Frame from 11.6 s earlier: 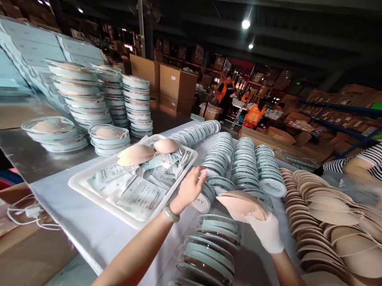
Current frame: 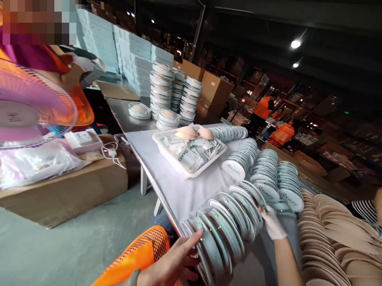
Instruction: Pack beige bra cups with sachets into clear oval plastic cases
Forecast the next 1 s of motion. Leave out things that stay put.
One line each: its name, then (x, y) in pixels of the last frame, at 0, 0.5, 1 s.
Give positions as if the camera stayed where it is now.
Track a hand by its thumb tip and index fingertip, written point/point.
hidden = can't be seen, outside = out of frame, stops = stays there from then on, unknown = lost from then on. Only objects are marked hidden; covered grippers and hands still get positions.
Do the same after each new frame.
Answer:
stack of clear oval cases: (224, 228) (121, 106) (156, 107)
left hand: (199, 228)/(209, 236) (90, 130)/(103, 130) (142, 119)/(133, 121)
right hand: (258, 204)/(254, 201) (140, 94)/(149, 63) (157, 91)/(162, 85)

